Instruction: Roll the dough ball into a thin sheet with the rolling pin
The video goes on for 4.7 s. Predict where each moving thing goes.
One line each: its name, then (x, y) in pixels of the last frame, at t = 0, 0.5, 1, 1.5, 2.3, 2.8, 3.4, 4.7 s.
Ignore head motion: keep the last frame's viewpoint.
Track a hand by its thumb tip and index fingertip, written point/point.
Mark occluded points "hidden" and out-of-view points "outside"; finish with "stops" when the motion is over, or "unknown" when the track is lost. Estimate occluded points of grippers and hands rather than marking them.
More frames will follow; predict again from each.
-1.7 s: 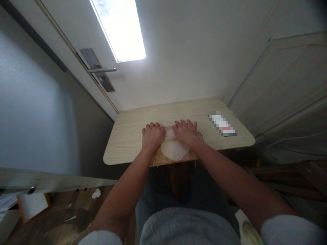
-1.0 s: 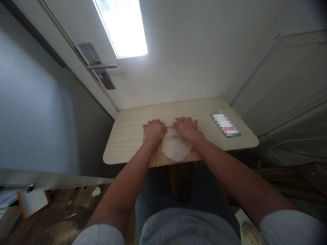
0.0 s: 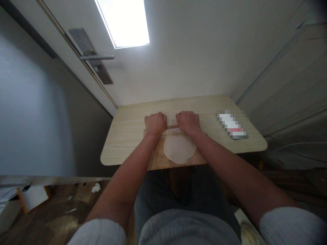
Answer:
wooden rolling pin: (172, 130) (174, 128) (174, 128) (174, 128) (173, 129) (174, 131) (175, 131) (177, 135)
left hand: (164, 115)/(161, 119) (171, 117)/(167, 120) (170, 114)/(166, 118) (169, 115)/(165, 119) (166, 119)/(166, 120) (167, 121)/(165, 121) (168, 123)/(166, 123) (174, 137)/(174, 133)
right hand: (178, 114)/(181, 117) (178, 111)/(181, 115) (178, 110)/(181, 114) (178, 111)/(182, 115) (179, 115)/(182, 117) (179, 117)/(182, 118) (180, 121)/(183, 120) (184, 133)/(184, 130)

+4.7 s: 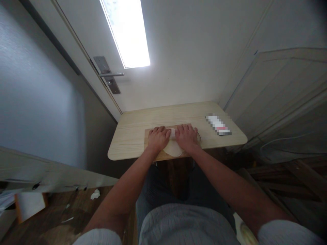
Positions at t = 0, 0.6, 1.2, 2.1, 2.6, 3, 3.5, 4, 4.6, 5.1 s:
left hand: (170, 133)/(171, 131) (170, 132)/(170, 130) (168, 128)/(167, 124) (166, 123)/(165, 122) (165, 120)/(164, 121) (165, 120)/(164, 121) (166, 121)/(164, 123) (166, 124)/(164, 125) (167, 128)/(165, 126) (168, 133)/(167, 129)
right hand: (178, 130)/(178, 129) (177, 129)/(178, 128) (176, 126)/(176, 123) (175, 123)/(175, 120) (174, 120)/(175, 118) (174, 120)/(175, 118) (174, 121)/(175, 119) (175, 123)/(176, 120) (176, 127)/(177, 124) (176, 133)/(179, 128)

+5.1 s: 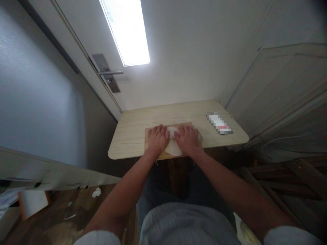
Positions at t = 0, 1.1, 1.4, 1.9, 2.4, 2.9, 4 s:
left hand: (168, 132)/(167, 128) (165, 127)/(163, 124) (166, 126)/(163, 124) (165, 125)/(163, 127) (167, 127)/(163, 129) (168, 130)/(165, 128) (168, 131)/(166, 129)
right hand: (176, 132)/(179, 127) (177, 131)/(178, 123) (174, 128)/(177, 121) (176, 125)/(178, 122) (177, 128)/(179, 122) (177, 131)/(179, 124) (177, 132)/(179, 126)

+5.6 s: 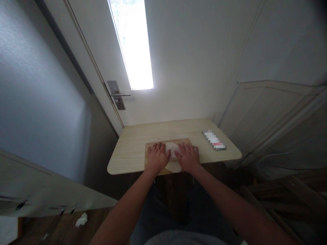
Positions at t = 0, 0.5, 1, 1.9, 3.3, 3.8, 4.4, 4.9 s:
wooden rolling pin: (173, 154) (172, 147) (170, 146) stops
left hand: (169, 151)/(165, 146) (168, 145)/(164, 143) (167, 140)/(163, 142) (164, 135)/(161, 138) (167, 143)/(164, 140) (167, 141)/(165, 139) (166, 138)/(163, 138) (165, 136)/(162, 137)
right hand: (176, 152)/(179, 145) (174, 145)/(177, 139) (172, 141)/(176, 136) (172, 134)/(177, 134) (174, 141)/(177, 139) (172, 138)/(176, 136) (171, 135)/(176, 135) (171, 131)/(176, 133)

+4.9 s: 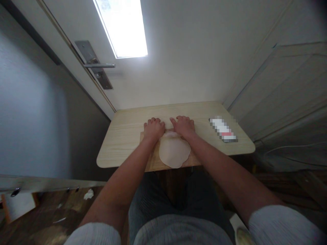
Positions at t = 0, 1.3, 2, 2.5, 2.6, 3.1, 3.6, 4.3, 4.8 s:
left hand: (163, 124)/(160, 124) (161, 119)/(158, 121) (162, 122)/(159, 123) (163, 126)/(159, 126) (163, 127)/(160, 126) (164, 132)/(161, 130) (165, 136)/(161, 134) (165, 134)/(161, 129) (164, 131)/(161, 128)
right hand: (171, 119)/(177, 120) (171, 115)/(177, 119) (172, 117)/(178, 120) (172, 121)/(179, 123) (173, 122)/(178, 123) (174, 127)/(179, 125) (177, 132)/(179, 129) (176, 130)/(178, 128) (174, 127)/(178, 125)

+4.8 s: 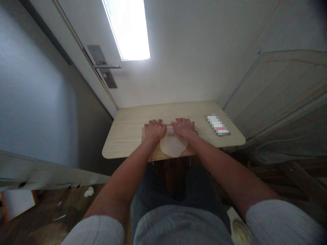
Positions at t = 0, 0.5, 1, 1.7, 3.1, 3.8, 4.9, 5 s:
wooden rolling pin: (170, 129) (169, 129) (168, 128) (168, 128) (170, 133) (171, 144) (171, 140) (171, 136)
left hand: (164, 125)/(161, 123) (164, 124)/(161, 123) (163, 120)/(160, 121) (162, 116)/(159, 118) (166, 131)/(163, 126) (166, 142)/(161, 132) (154, 131)/(156, 130) (150, 128)/(151, 126)
right hand: (173, 123)/(177, 121) (171, 121)/(176, 119) (171, 116)/(176, 116) (171, 113)/(177, 114) (175, 130)/(178, 124) (175, 142)/(182, 132) (180, 149)/(182, 145) (184, 146)/(186, 143)

